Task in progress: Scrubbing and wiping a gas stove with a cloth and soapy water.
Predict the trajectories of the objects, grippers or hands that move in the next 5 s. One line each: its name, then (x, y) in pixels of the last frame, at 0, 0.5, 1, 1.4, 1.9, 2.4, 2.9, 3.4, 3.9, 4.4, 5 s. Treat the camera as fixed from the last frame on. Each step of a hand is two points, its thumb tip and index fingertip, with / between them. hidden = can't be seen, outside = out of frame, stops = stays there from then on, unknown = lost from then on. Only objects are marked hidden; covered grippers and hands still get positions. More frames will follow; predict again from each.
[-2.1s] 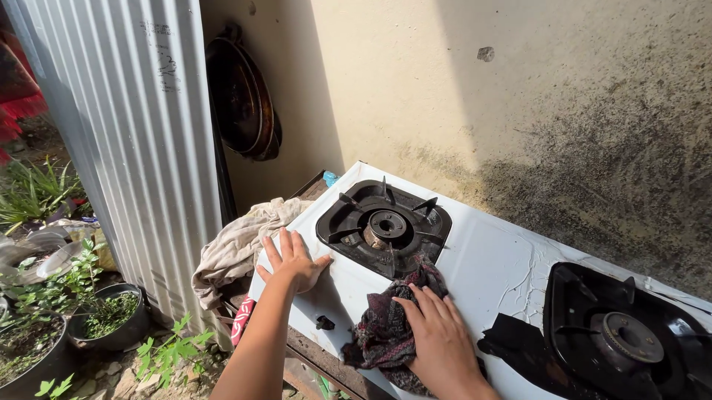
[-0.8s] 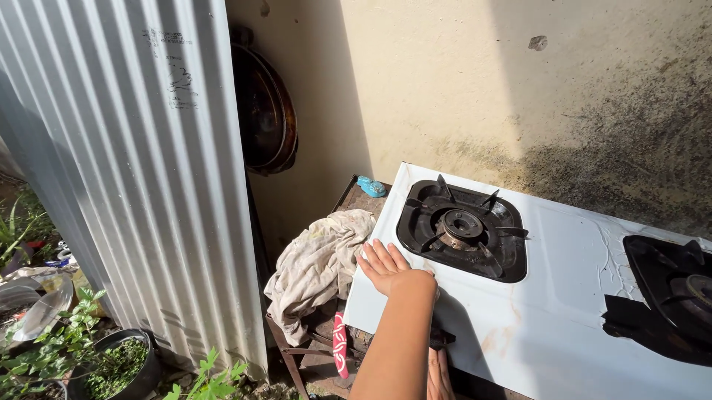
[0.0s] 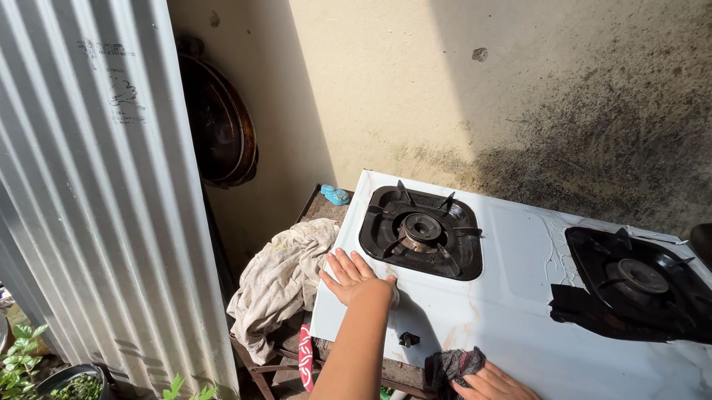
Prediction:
dark patterned cloth: (454, 370) (449, 350) (432, 352) (452, 355) (523, 357) (441, 324) (581, 363) (634, 389) (564, 352) (664, 366) outside
left hand: (395, 276)/(350, 252) (393, 274)/(350, 250) (394, 276)/(350, 251) (391, 278)/(346, 253) (388, 280)/(346, 254) (370, 274)/(332, 252) (377, 275)/(341, 245) (591, 338)/(581, 298) (585, 312)/(585, 273) (607, 320)/(594, 272) (608, 323)/(574, 269)
right hand: (466, 398)/(456, 381) (481, 359)/(449, 344) (461, 369)/(418, 337) (460, 376)/(445, 334) (519, 380)/(531, 326) (442, 353)/(429, 311) outside/(586, 334) (576, 379)/(581, 350) (570, 359)/(585, 324) (672, 360)/outside outside

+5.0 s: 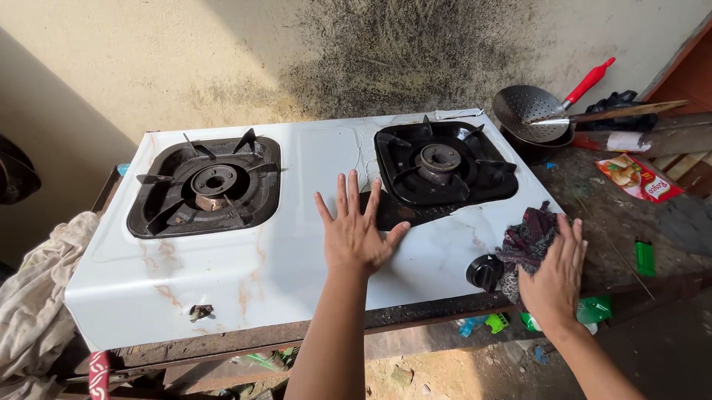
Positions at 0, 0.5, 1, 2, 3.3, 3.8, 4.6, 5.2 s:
dark patterned cloth: (526, 250) (519, 236) (521, 226) (547, 216) (532, 239) (514, 167) (522, 158) (491, 132)
left hand: (408, 223)/(376, 177) (409, 225)/(377, 179) (411, 223)/(377, 176) (413, 226)/(379, 178) (567, 189)/(549, 148) (568, 189)/(536, 152) (581, 173)/(520, 144) (549, 184)/(516, 146)
right hand: (521, 263)/(557, 231) (516, 241)/(552, 214) (513, 218)/(544, 204) (539, 207)/(556, 204) (530, 261)/(534, 221) (523, 163)/(496, 166) (515, 160)/(511, 155) (485, 132)/(483, 130)

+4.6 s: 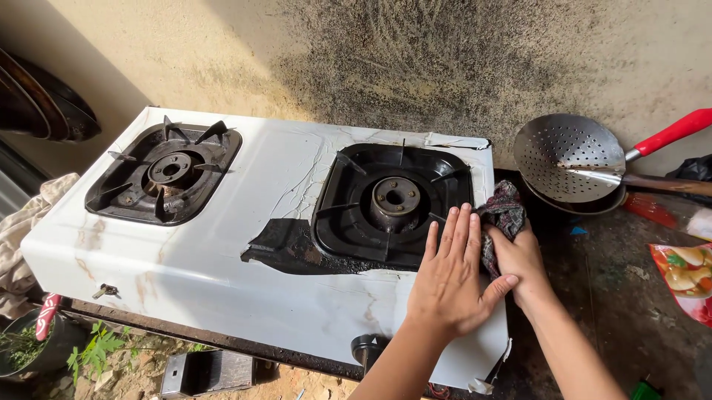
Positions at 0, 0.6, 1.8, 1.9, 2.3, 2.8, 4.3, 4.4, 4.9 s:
dark patterned cloth: (501, 219) (487, 172) (481, 130) (472, 130) (437, 126) (445, 124) (265, 183) (272, 156) (270, 192)
left hand: (518, 277)/(467, 212) (496, 271)/(468, 210) (492, 254)/(462, 197) (492, 255)/(462, 198) (491, 256)/(463, 199) (498, 254)/(466, 199) (239, 157)/(232, 141) (238, 158)/(231, 141) (242, 153)/(230, 138)
right hand: (487, 220)/(493, 210) (478, 171)/(479, 167) (470, 125)/(471, 125) (465, 132)/(479, 117) (428, 131)/(430, 119) (436, 127)/(442, 114) (244, 200)/(260, 166) (253, 170)/(271, 140) (248, 207)/(267, 170)

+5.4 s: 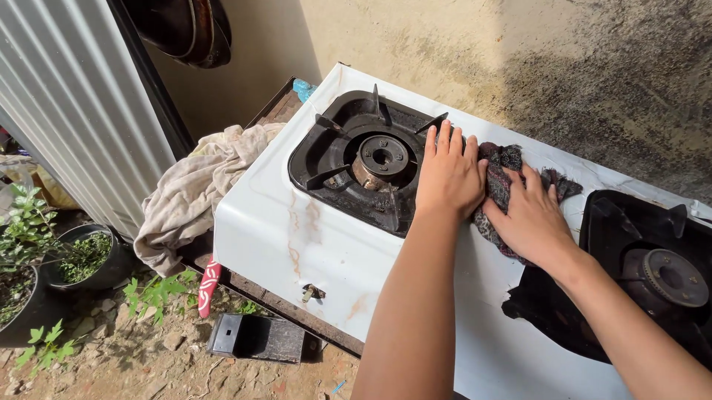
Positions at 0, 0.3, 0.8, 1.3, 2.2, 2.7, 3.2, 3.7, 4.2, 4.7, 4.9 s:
dark patterned cloth: (512, 197) (515, 211) (507, 185) (484, 143) (531, 208) (528, 152) (535, 159) (609, 159) (610, 191) (654, 157) (588, 203)
left hand: (485, 160)/(468, 135) (485, 158)/(468, 137) (473, 156)/(469, 127) (458, 174)/(462, 143) (489, 173)/(480, 130) (570, 159)/(539, 116) (583, 166)/(544, 119) (590, 181)/(548, 133) (588, 178)/(545, 126) (585, 175)/(541, 125) (561, 174)/(539, 126)
right hand: (485, 200)/(510, 168) (484, 224)/(514, 185) (483, 192)/(505, 159) (479, 142)/(498, 115) (530, 229)/(524, 183) (520, 148)/(514, 122) (517, 159)/(504, 156) (610, 165)/(593, 153) (611, 204)/(606, 161) (682, 171)/(657, 127) (612, 217)/(614, 182)

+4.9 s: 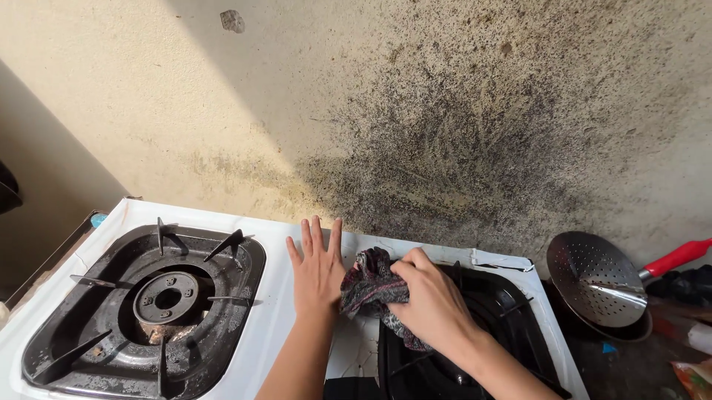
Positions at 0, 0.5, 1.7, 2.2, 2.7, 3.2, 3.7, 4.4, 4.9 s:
dark patterned cloth: (376, 291) (373, 308) outside outside outside outside outside outside outside
left hand: (363, 259)/(334, 217) (361, 256)/(329, 219) (358, 265)/(329, 227) (358, 275)/(347, 251) (397, 396)/(383, 366) outside/(384, 364) (380, 394)/(381, 364) outside/(386, 362) outside/(392, 361)
right hand: (396, 300)/(394, 265) (412, 308)/(383, 285) outside/(400, 389) outside outside/(409, 394) outside outside outside outside/(475, 394)

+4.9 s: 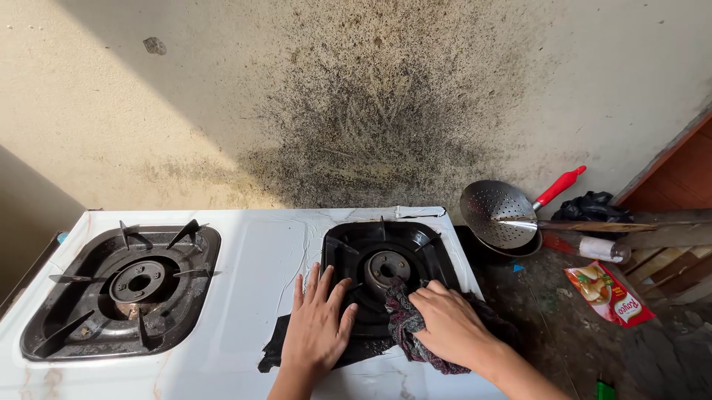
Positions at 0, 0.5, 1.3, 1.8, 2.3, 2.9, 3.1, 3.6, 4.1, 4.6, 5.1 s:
dark patterned cloth: (423, 328) (441, 312) (459, 320) (433, 345) (438, 260) (429, 261) (429, 258) (445, 264) (463, 272) (470, 282) (456, 241)
left hand: (353, 303)/(345, 277) (355, 306)/(343, 280) (356, 307)/(342, 279) (356, 305)/(340, 277) (421, 299)/(397, 268) stops
right hand: (419, 330)/(413, 290) (436, 338)/(414, 313) (482, 346)/(459, 320) (437, 397)/(417, 363) (447, 263)/(440, 248) (455, 272)/(441, 277) (461, 274)/(443, 276) (466, 284)/(452, 277) (476, 293)/(455, 271) (470, 261)/(451, 253) (459, 245)/(441, 237)

